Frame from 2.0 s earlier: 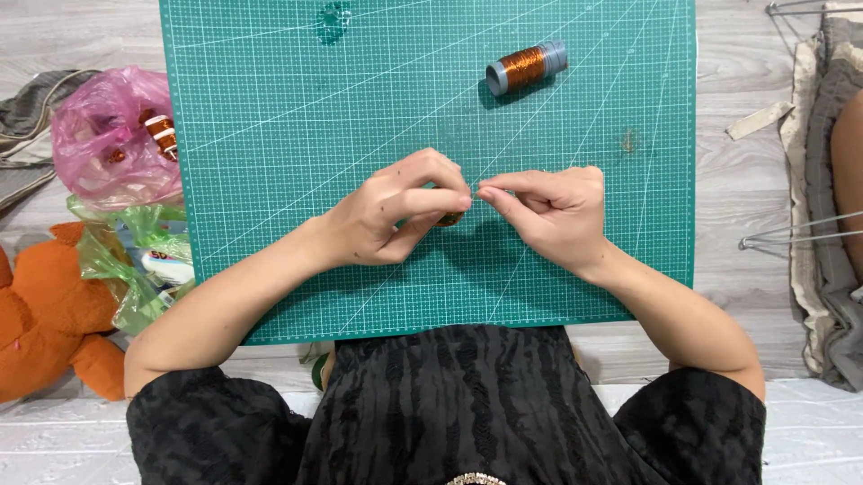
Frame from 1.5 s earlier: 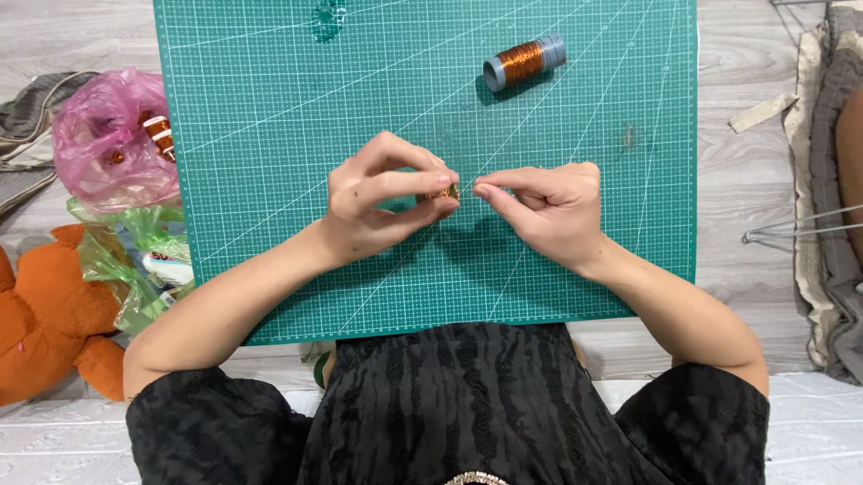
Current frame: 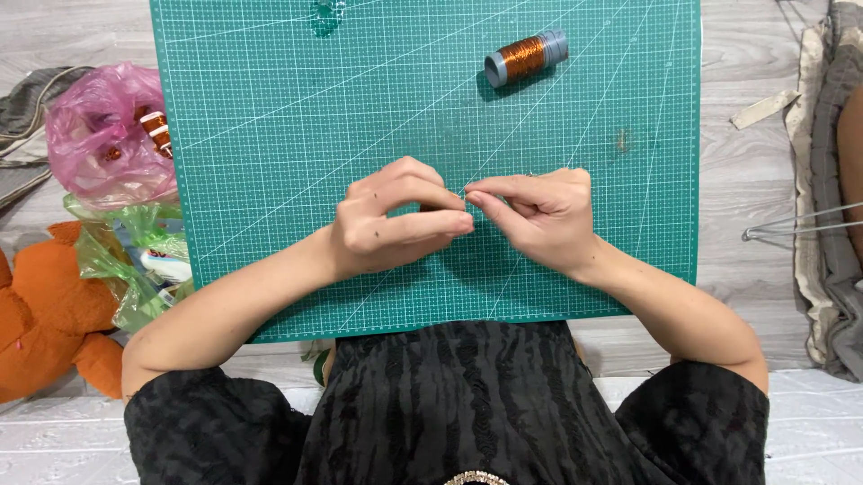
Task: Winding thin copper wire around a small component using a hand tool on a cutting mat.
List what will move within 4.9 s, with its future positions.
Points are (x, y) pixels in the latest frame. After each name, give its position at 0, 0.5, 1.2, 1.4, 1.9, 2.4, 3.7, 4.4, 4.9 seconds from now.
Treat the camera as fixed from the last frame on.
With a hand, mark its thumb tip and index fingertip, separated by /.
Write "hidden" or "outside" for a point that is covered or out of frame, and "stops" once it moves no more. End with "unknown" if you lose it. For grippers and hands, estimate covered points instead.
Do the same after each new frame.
hand tool wrapped in copper wire: (434, 209) (451, 205) (446, 197) (450, 213) (444, 202) (443, 199) (460, 199) (458, 206) (460, 185)
thin tangled copper wire strand: (622, 141) (621, 142) (620, 139) (612, 140) (604, 143) (593, 145) (591, 138) (582, 142) (577, 146)
left hand: (462, 218)/(473, 223) (461, 208)/(477, 218) (470, 213)/(483, 214) (464, 203)/(481, 204) (471, 213)/(479, 218) (464, 216)/(482, 222) (456, 190)/(478, 181) (460, 197)/(480, 202) (467, 203)/(479, 212)
right hand: (481, 188)/(469, 189) (483, 193)/(477, 192) (484, 203)/(473, 201) (484, 198)/(474, 196) (484, 203)/(475, 204) (483, 206)/(476, 204) (476, 187)/(475, 186) (483, 193)/(479, 192) (476, 201)/(472, 200)

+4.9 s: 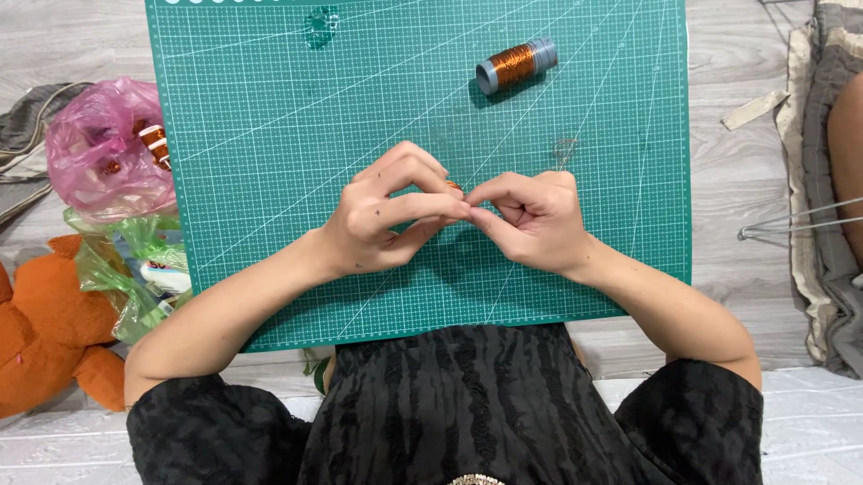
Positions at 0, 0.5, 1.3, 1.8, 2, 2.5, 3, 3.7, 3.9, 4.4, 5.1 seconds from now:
hand tool wrapped in copper wire: (452, 190) (448, 191) (454, 186) (450, 193) (451, 190) (452, 212) stops
thin tangled copper wire strand: (565, 150) (559, 153) (557, 159) (557, 166) (554, 166) hidden hidden hidden hidden hidden hidden
right hand: (469, 206)/(465, 205) (473, 198)/(471, 197) (472, 203)/(468, 202) (468, 204)/(467, 203) (470, 203)/(468, 202) (474, 198)/(472, 200) (473, 201)/(471, 210) (473, 204)/(468, 207) (473, 205)/(469, 207) (476, 201)/(471, 204) (471, 205)/(459, 187)

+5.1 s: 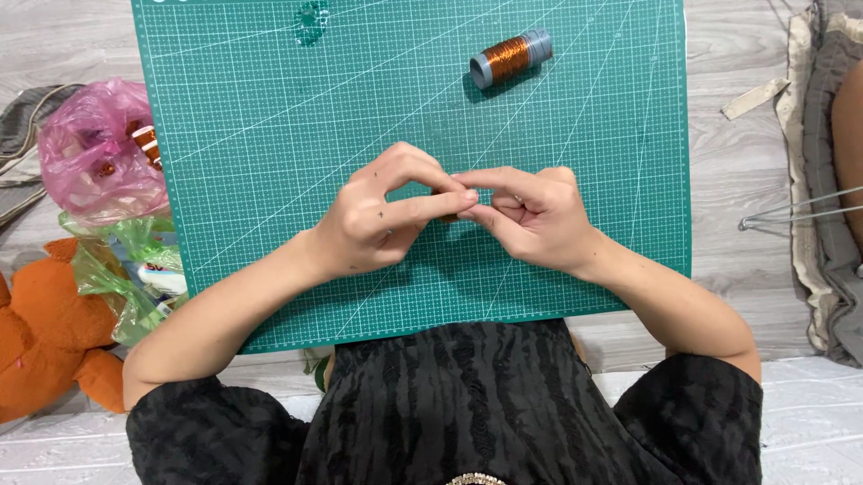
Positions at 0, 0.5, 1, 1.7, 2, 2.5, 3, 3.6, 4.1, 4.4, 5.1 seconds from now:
hand tool wrapped in copper wire: (448, 213) (455, 206) (449, 207) (439, 207) (437, 194) (426, 206) (426, 198) (429, 202) (422, 201) (416, 202) (404, 205)
left hand: (442, 193)/(473, 205) (465, 220)/(468, 205) (457, 210)/(461, 206) (467, 220)/(464, 198) (454, 207)/(455, 181) (448, 188)/(450, 162) (441, 168)/(448, 141) (440, 172)/(453, 145) (422, 166)/(447, 132) (414, 159)/(443, 137) (433, 163)/(430, 158)
right hand: (465, 203)/(452, 185) (466, 210)/(457, 190) (464, 205)/(447, 191) (469, 201)/(458, 197) (469, 194)/(464, 194) (473, 179)/(464, 184) (483, 167)/(461, 174) (488, 172)/(459, 185) (477, 169)/(459, 183) (474, 171)/(461, 188) (478, 180)/(461, 167)

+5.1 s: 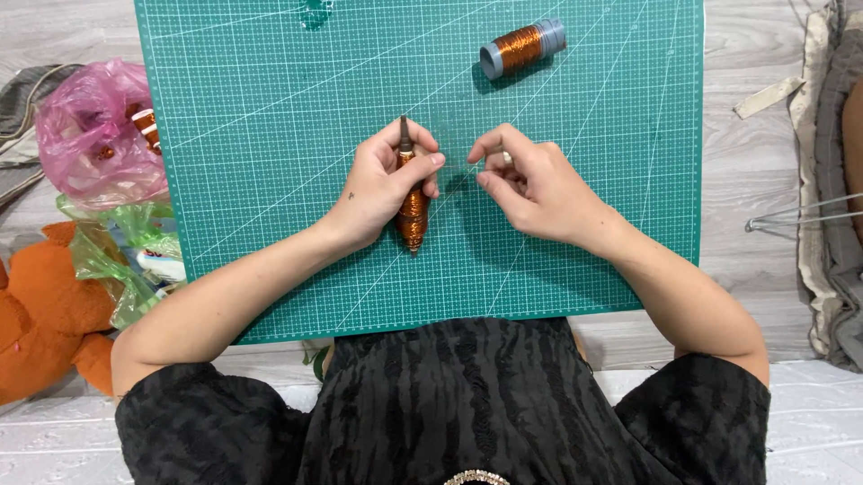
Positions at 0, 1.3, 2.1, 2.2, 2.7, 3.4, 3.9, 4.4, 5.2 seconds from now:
hand tool wrapped in copper wire: (411, 199) (408, 207) (412, 214) (413, 216) (413, 219) (420, 222) (419, 222) (417, 220) (406, 217)
thin tangled copper wire strand: (461, 167) (460, 171) (461, 172) (462, 173) (462, 175) (469, 175) (469, 177) (503, 189) (492, 169)
left hand: (442, 157)/(440, 151) (442, 154)/(446, 164) (451, 173)/(450, 185) (453, 176)/(452, 188) (455, 181)/(454, 193) (463, 182)/(459, 193) (460, 183)/(460, 192) (458, 180)/(457, 191) (434, 163)/(433, 179)
right hand: (488, 176)/(471, 161) (472, 164)/(473, 166) (472, 154)/(476, 163) (472, 155)/(475, 166) (474, 157)/(462, 144) (478, 168)/(465, 162) (471, 165)/(471, 149) (480, 150)/(487, 145) (519, 134)/(508, 127)

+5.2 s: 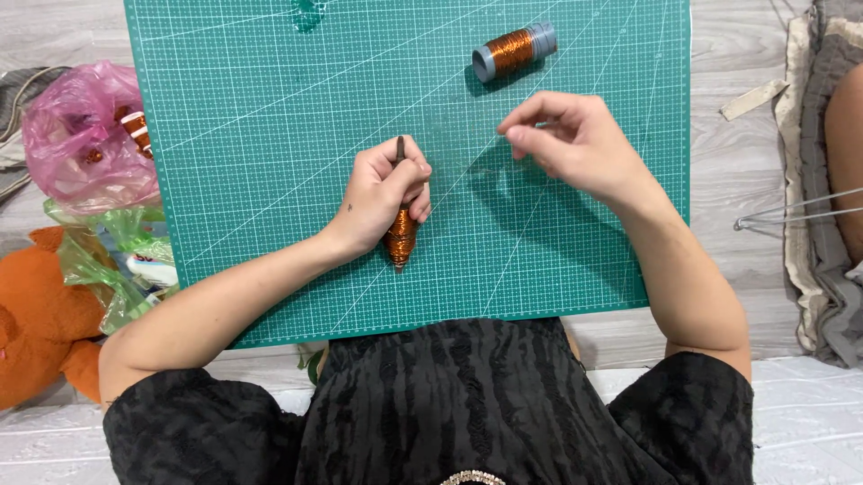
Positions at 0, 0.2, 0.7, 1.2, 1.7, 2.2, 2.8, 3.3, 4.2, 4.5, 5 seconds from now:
hand tool wrapped in copper wire: (401, 218) (393, 215) (357, 172) (358, 171) (359, 170) (356, 170) (359, 170) (360, 169) (358, 168) (358, 163) (369, 160)
thin tangled copper wire strand: (485, 170) (492, 161) (512, 173) (509, 118) (509, 163) (506, 147) (547, 92) (560, 86) (513, 116) (573, 76) (593, 82)
left hand: (428, 164)/(427, 180) (420, 160)/(410, 173) (373, 107)/(358, 125) (372, 103)/(364, 119) (377, 103)/(363, 121) (377, 100)/(363, 119) (377, 103)/(366, 118) (378, 104)/(367, 120) (378, 101)/(364, 121) (362, 90)/(380, 117) (365, 92)/(390, 107)
right hand: (512, 136)/(501, 128) (519, 125)/(524, 118) (521, 152)/(530, 116) (512, 123)/(531, 107) (507, 160)/(525, 141) (503, 133)/(507, 118) (557, 79)/(594, 90) (568, 71)/(609, 86) (512, 111)/(518, 112) (586, 60)/(585, 71) (626, 81)/(599, 80)

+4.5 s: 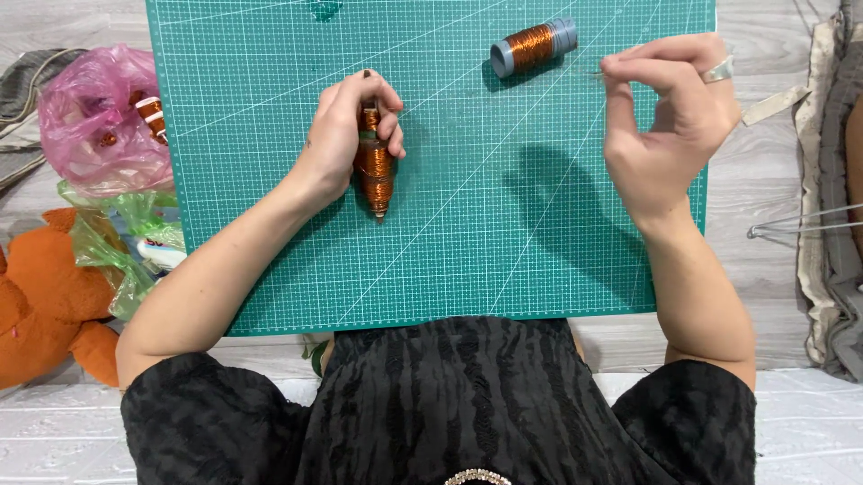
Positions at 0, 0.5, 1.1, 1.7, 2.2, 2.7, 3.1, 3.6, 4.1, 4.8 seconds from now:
hand tool wrapped in copper wire: (374, 155) (384, 153) (386, 152) (379, 138) stops
thin tangled copper wire strand: (597, 74) (617, 81) (614, 96) (537, 151) (524, 207) (485, 194) (486, 206) (469, 187) (480, 165) (479, 174)
left hand: (379, 82)/(396, 110) (382, 84)/(406, 100) (381, 90)/(379, 82) (454, 174)/(475, 163) (474, 194)/(470, 176) (480, 198)/(486, 184) (478, 194)/(487, 183) (459, 179)/(462, 152) (456, 172)/(458, 152) (459, 170)/(476, 163)
right hand: (611, 57)/(611, 69) (652, 81)/(625, 78) (636, 78)/(637, 79) (539, 133)/(576, 114) (502, 181)/(527, 149) (482, 184)/(500, 162) (483, 190)/(497, 172) (473, 206)/(469, 158) (503, 161)/(497, 146) (498, 164)/(484, 161)

